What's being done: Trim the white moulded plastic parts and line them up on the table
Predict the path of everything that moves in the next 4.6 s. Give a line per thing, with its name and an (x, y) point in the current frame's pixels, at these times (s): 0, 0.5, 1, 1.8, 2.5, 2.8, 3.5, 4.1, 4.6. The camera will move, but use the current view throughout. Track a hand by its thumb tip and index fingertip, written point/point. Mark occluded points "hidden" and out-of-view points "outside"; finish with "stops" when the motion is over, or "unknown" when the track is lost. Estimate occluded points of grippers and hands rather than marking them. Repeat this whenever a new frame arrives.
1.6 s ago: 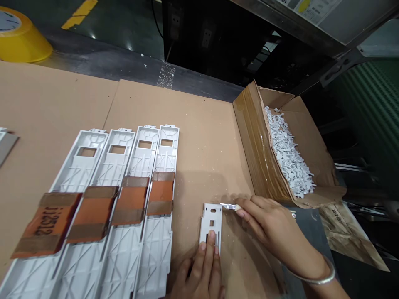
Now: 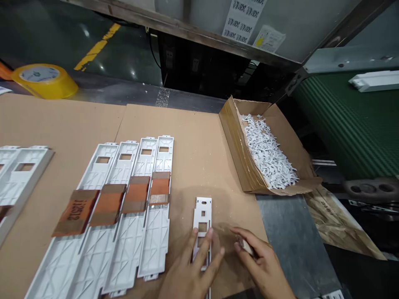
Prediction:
craft knife with pale handle: (246, 246) outside outside (247, 255) (218, 220) (215, 220) (218, 216) (224, 193) (198, 167)
white plastic strip with many cutouts: (201, 245) (241, 298) outside (227, 263) (200, 236) (200, 235) (200, 235) (201, 232) hidden
left hand: (209, 266)/(218, 249) outside/(251, 294) outside (213, 294)/(241, 270) (206, 256)/(208, 249) (205, 254)/(208, 250) (206, 252)/(208, 251) (207, 250)/(209, 251) unknown
right hand: (238, 246)/(229, 228) outside/(335, 278) outside/(261, 281) unknown

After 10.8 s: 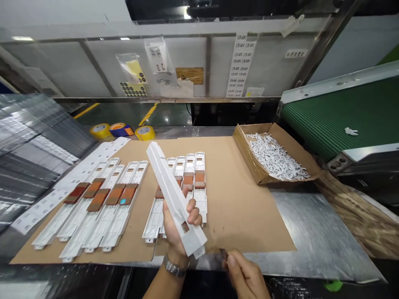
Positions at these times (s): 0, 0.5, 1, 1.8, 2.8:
craft knife with pale handle: hidden (213, 264) (211, 265) (214, 280) (230, 246)
white plastic rail with square window: (176, 199) (179, 205) (180, 204) (181, 198) (168, 195)
left hand: (171, 199)/(187, 189) (174, 203)/(185, 190) (175, 203)/(187, 192) (177, 198)/(193, 189) (200, 207)/(191, 205)

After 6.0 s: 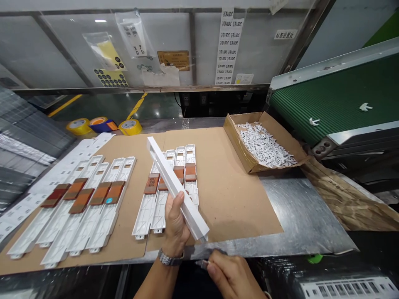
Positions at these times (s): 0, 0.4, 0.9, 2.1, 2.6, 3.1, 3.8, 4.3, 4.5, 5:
craft knife with pale handle: (208, 265) (236, 245) (225, 235) (225, 233) (246, 225) (260, 209) (242, 185) (227, 176) (225, 179) (225, 180)
white plastic rail with square window: (178, 192) (176, 191) (161, 191) (157, 191) (189, 195) (219, 214) (216, 201) (218, 200) (218, 198) (218, 195)
right hand: (209, 262)/(218, 278) (235, 247)/(225, 250) (229, 243)/(223, 227) (229, 242)/(226, 229) (248, 232)/(244, 219) (260, 214)/(257, 206) (243, 187)/(239, 182) (229, 176)/(226, 176) (227, 177)/(226, 179) (226, 179)/(225, 181)

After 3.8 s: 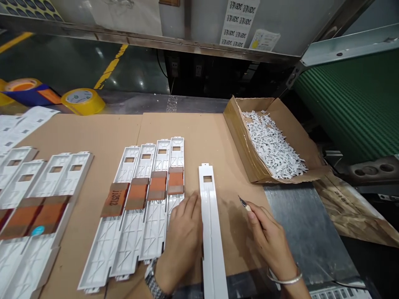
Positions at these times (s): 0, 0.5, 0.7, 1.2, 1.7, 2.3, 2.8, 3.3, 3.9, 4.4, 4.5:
craft knife with pale handle: (248, 208) (228, 192) (224, 194) (223, 195) (222, 195) (223, 194) (224, 196) (227, 190) (255, 212) (338, 258) (291, 243)
white plastic rail with square window: (211, 233) (212, 221) (212, 217) (212, 213) (211, 211) (211, 212) (211, 211) (211, 212) (214, 226) (212, 241) (206, 239)
left hand: (196, 217)/(204, 195) (220, 240)/(216, 218) (213, 230)/(215, 220) (212, 226)/(215, 221) (212, 223)/(215, 219) (212, 224)/(215, 219) (211, 223)/(215, 219) (211, 225)/(215, 219) (223, 239)/(226, 234) (210, 245)/(227, 222) (204, 247)/(220, 225)
right hand: (250, 213)/(243, 202) (231, 193)/(225, 190) (228, 194)/(224, 193) (226, 195)/(223, 194) (227, 194)/(223, 195) (226, 191)/(224, 193) (228, 196)/(226, 193) (230, 190)/(226, 190) (258, 217)/(250, 210) (320, 262)/(309, 244) (295, 254)/(286, 239)

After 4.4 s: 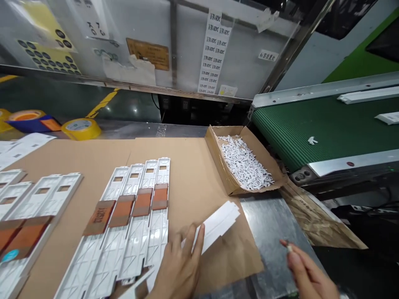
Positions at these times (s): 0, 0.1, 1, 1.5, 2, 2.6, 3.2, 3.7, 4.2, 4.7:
craft knife with pale handle: (289, 248) (256, 241) (202, 229) stops
white plastic rail with square window: (190, 248) (186, 250) (196, 245) stops
left hand: (189, 253)/(204, 228) (184, 259)/(198, 233) (205, 276)/(196, 253) (203, 274)/(195, 258) (201, 280)/(195, 260) (200, 284)/(196, 257) stops
right hand: (278, 255)/(271, 241) (259, 250)/(253, 239) (203, 230)/(203, 231) (203, 229)/(203, 230) (202, 227)/(203, 230) (203, 227)/(204, 227) stops

